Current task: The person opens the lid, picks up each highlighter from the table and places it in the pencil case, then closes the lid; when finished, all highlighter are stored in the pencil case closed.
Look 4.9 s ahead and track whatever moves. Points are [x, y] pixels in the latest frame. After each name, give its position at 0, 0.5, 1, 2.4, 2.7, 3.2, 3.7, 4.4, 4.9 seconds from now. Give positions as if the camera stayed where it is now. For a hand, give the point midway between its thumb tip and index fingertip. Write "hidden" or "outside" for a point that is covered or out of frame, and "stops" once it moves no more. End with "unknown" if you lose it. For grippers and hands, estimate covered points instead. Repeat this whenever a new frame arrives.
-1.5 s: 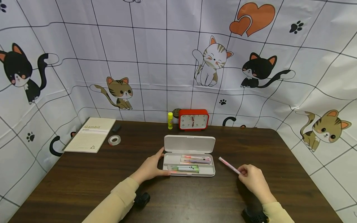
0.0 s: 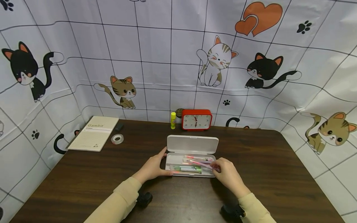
pink and lilac highlighter: [202, 164] [195, 165] [191, 165] [184, 166] stops
right hand: [210, 168] [202, 167] [196, 167] [202, 162] [208, 160] [214, 157] [213, 157] [212, 156] [213, 152]

